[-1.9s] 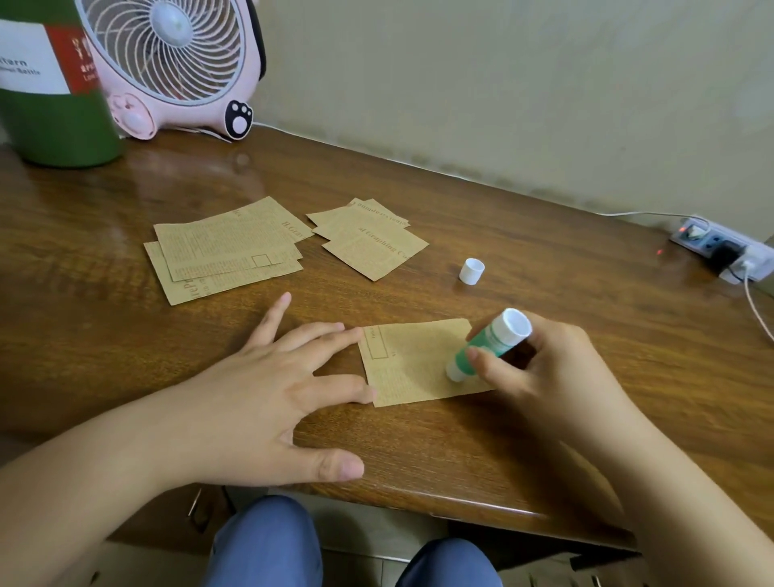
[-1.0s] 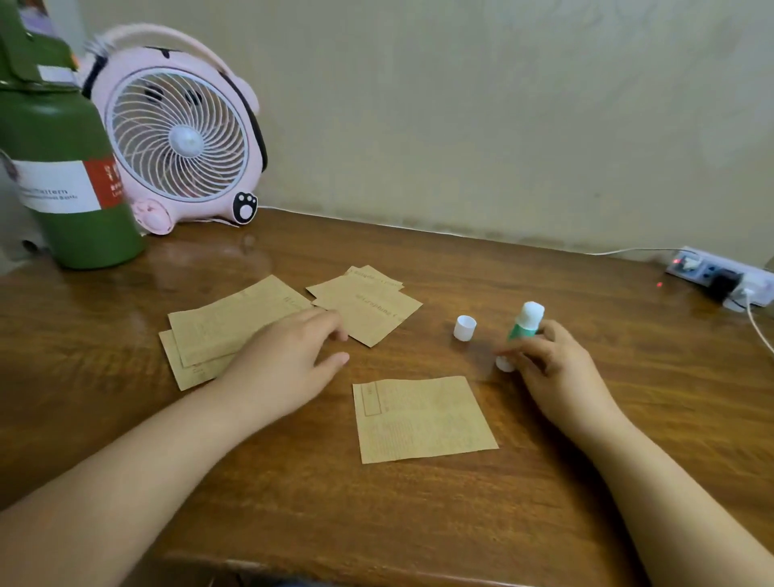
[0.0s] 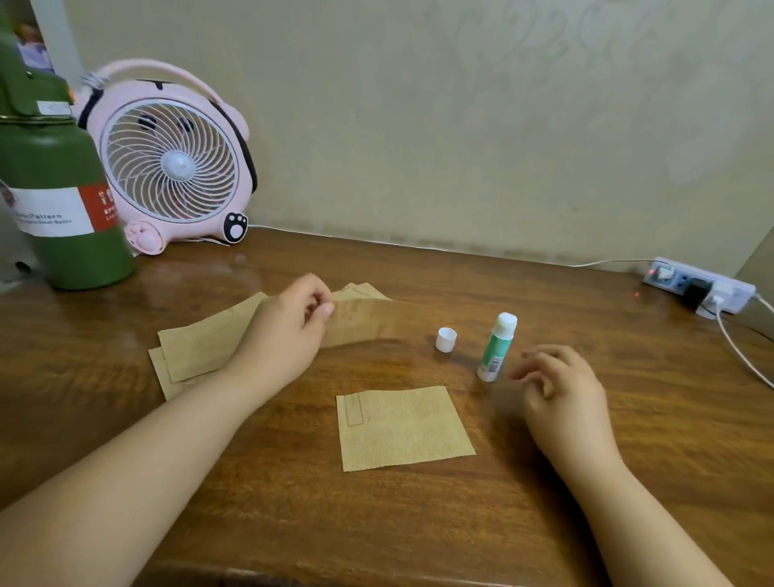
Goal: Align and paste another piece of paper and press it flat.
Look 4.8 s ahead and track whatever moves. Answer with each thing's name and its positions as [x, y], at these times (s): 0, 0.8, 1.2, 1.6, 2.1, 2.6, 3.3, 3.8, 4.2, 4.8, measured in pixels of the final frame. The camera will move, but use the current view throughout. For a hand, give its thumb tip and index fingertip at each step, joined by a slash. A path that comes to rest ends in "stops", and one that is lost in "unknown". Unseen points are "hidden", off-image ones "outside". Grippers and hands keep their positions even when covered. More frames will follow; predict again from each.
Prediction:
brown paper printed 'Print Origin': [360, 321] [412, 395] [401, 405] [399, 410] [399, 411] [398, 412] [399, 412] [393, 427] [395, 428] [387, 431]
left hand: [328, 302]/[332, 308] [313, 405]/[323, 392] [323, 471]/[331, 470] [322, 499]/[332, 480] [320, 494]/[327, 477] [320, 494]/[332, 471] [322, 491]/[342, 471] stops
right hand: [529, 379]/[507, 376] [438, 406]/[438, 427] [426, 411]/[426, 427] [424, 417]/[425, 437] [424, 417]/[424, 436] [424, 418]/[425, 439] [428, 419]/[428, 439] [456, 427]/[467, 441] [456, 430]/[465, 442] [418, 433]/[421, 433]

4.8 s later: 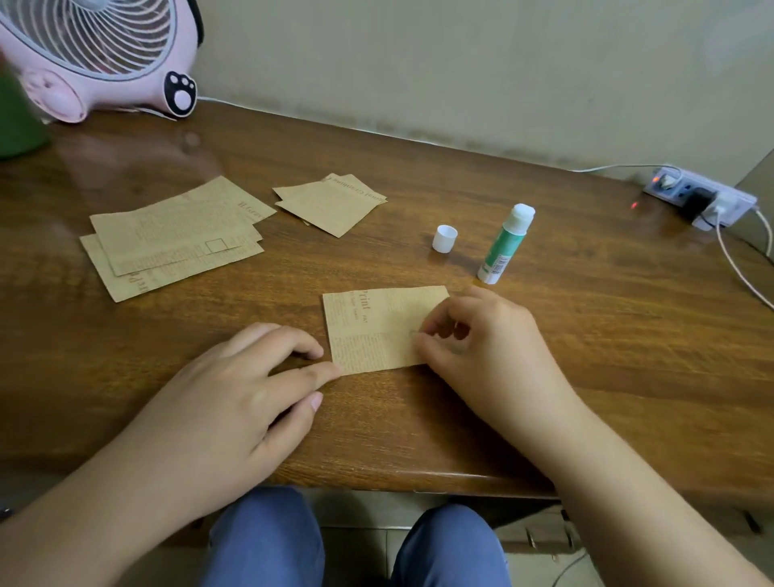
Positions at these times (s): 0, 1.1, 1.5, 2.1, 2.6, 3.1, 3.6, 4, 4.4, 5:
brown paper printed 'Print Origin': [389, 328] [387, 330] [387, 330] [387, 330] [387, 330] [387, 330] [387, 330] [387, 330] [387, 330] [421, 343]
left hand: [313, 391]/[337, 373] [360, 348]/[353, 365] [372, 346]/[362, 290] [369, 337]/[358, 271] [361, 337]/[365, 289] [358, 363]/[339, 331] [358, 363]/[332, 339] [357, 363]/[331, 341] [356, 363]/[330, 342] [425, 395]/[413, 389]
right hand: [420, 333]/[424, 332] [457, 337]/[429, 323] [406, 341]/[385, 306] [411, 332]/[399, 273] [368, 323]/[336, 288] [394, 315]/[369, 288] [423, 310]/[394, 283] [444, 300]/[414, 280] [466, 304]/[428, 282] [435, 339]/[397, 309]

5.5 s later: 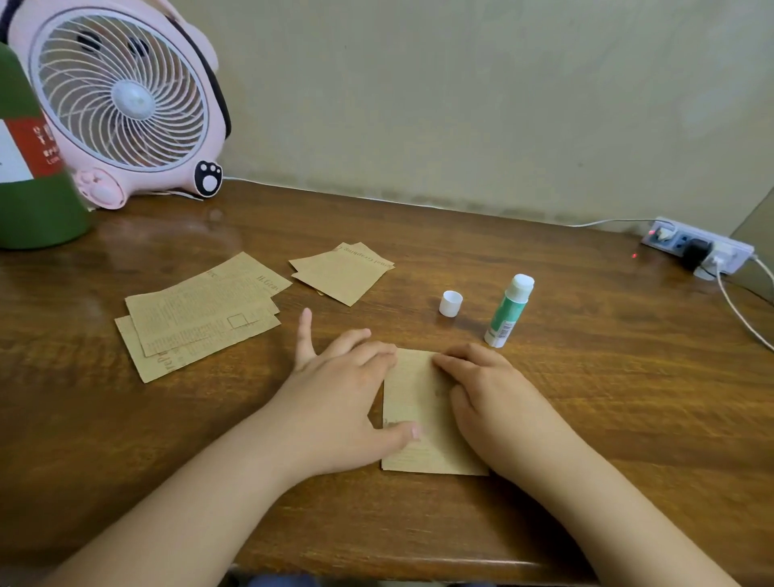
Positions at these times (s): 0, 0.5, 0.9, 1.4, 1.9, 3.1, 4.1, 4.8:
brown paper printed 'Print Origin': [428, 410] [428, 410] [428, 410] [428, 410] [411, 393] [412, 398] [413, 412] [420, 416]
left hand: [426, 422]/[404, 340] [425, 419]/[407, 336] [423, 416]/[400, 334] [421, 415]/[391, 338] [442, 435]/[392, 436] [388, 420]/[354, 404] [419, 490]/[383, 496] [417, 420]/[393, 333]
right hand: [452, 369]/[424, 335] [460, 372]/[438, 361] [459, 367]/[429, 353] [465, 358]/[443, 344] [424, 396]/[397, 355] [460, 363]/[436, 336] [418, 400]/[384, 366] [433, 379]/[416, 368]

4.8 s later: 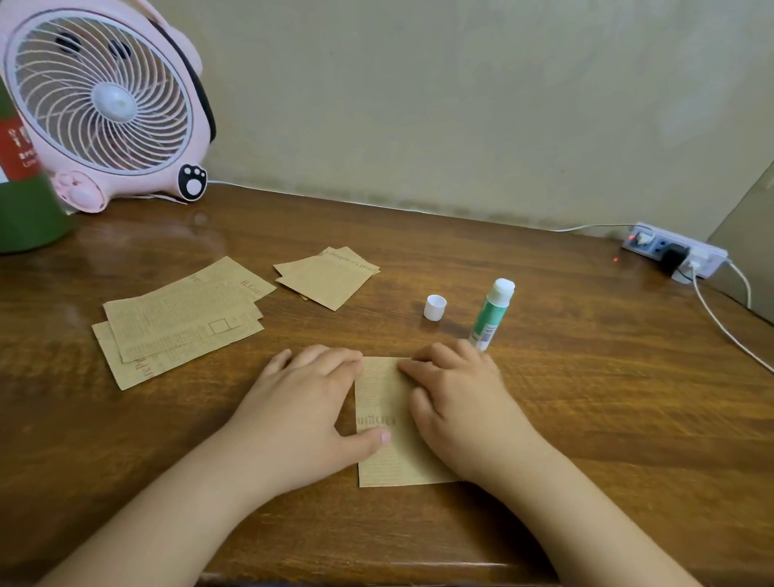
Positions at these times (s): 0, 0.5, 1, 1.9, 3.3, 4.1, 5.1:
brown paper printed 'Print Origin': [402, 420] [402, 420] [393, 407] [383, 410] [385, 413] [356, 435] hidden
left hand: [398, 425]/[376, 338] [390, 432]/[374, 339] [370, 455]/[357, 451] [386, 443]/[352, 377] [377, 459]/[346, 418] [387, 496]/[369, 397] [363, 419]/[359, 368]
right hand: [415, 384]/[399, 372] [435, 391]/[406, 363] [390, 426]/[350, 411] [394, 424]/[344, 400] [470, 415]/[431, 387] [447, 397]/[398, 383] [410, 372]/[397, 312]

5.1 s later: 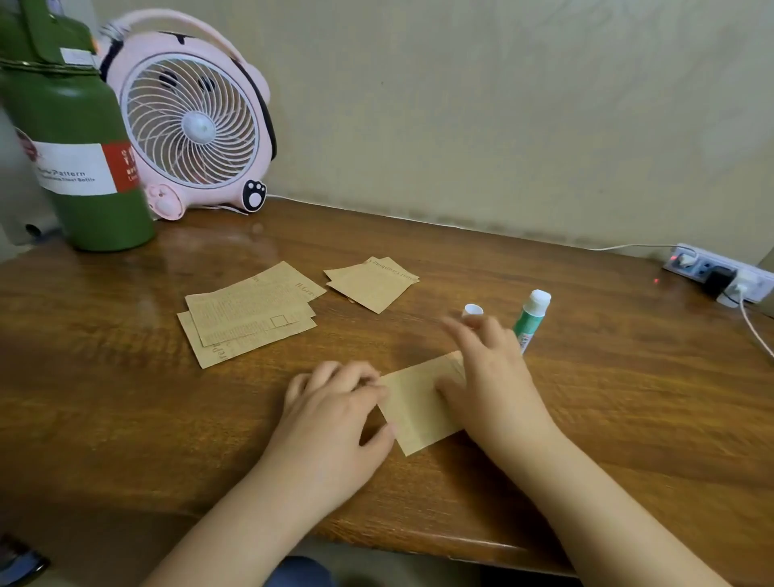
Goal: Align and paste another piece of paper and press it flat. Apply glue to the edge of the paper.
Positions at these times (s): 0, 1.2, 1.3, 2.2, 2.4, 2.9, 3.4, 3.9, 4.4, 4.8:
brown paper with small printed box: [429, 401] [432, 396] [432, 396] [432, 396] [432, 396] [432, 396] [432, 396] [335, 372] [260, 318] [263, 321]
brown paper printed 'Original Graphing': [373, 284] [373, 284] [373, 284] [373, 284] [373, 284] [373, 284] [373, 284] [373, 284] [365, 281] [436, 352]
brown paper printed 'Original': hidden hidden hidden hidden hidden hidden hidden hidden [380, 265] [388, 326]
left hand: [406, 408]/[402, 363] [417, 434]/[392, 406] [409, 435]/[384, 411] [423, 428]/[395, 376] [426, 429]/[397, 382] [420, 432]/[394, 383] [418, 436]/[393, 393] [333, 380]/[282, 384] [259, 328]/[214, 305] [297, 347]/[287, 313]
right hand: [447, 372]/[437, 316] [462, 382]/[432, 355] [418, 420]/[381, 395] [475, 429]/[435, 401] [459, 420]/[426, 394] [434, 455]/[395, 432] [487, 430]/[444, 416] [443, 371]/[427, 335] [357, 300]/[374, 305] [435, 390]/[442, 393]

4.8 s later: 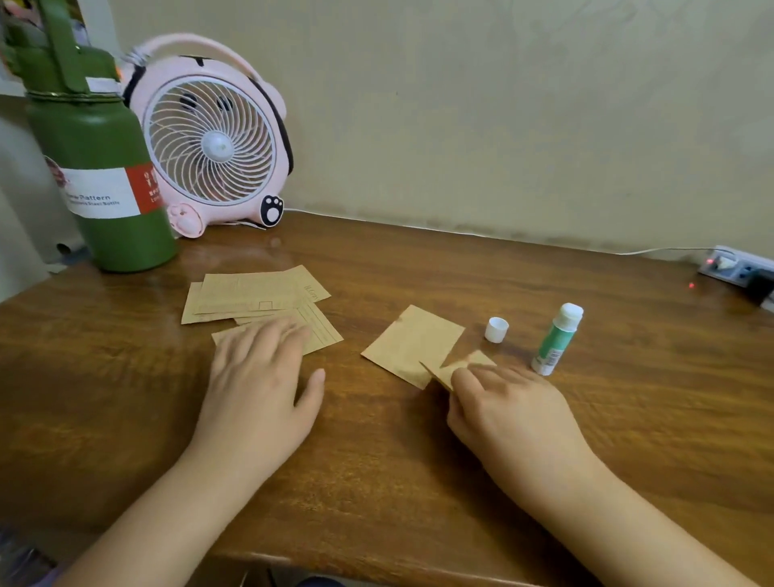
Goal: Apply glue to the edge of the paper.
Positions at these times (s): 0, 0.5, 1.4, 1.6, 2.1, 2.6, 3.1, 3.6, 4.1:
green and white glue stick: [556, 339] [556, 339] [620, 406] [588, 420] [549, 405] [531, 386] [538, 362] [532, 380] [528, 384]
brown paper printed 'Original Graphing': [463, 373] [507, 462] [476, 468] stops
left hand: [319, 368]/[308, 333] [502, 424]/[508, 394] [513, 463]/[493, 446] [514, 465]/[496, 445] [519, 466]/[496, 448] [523, 457]/[495, 441] [527, 452]/[511, 405] [524, 460]/[504, 423] [519, 457]/[504, 422]
right hand: [462, 411]/[472, 416] [556, 372]/[581, 370] [611, 407]/[606, 403] [581, 423]/[569, 419] [531, 405]/[539, 413] [514, 385]/[527, 396] [521, 363]/[531, 374] [515, 380]/[526, 392] [509, 384]/[526, 398]

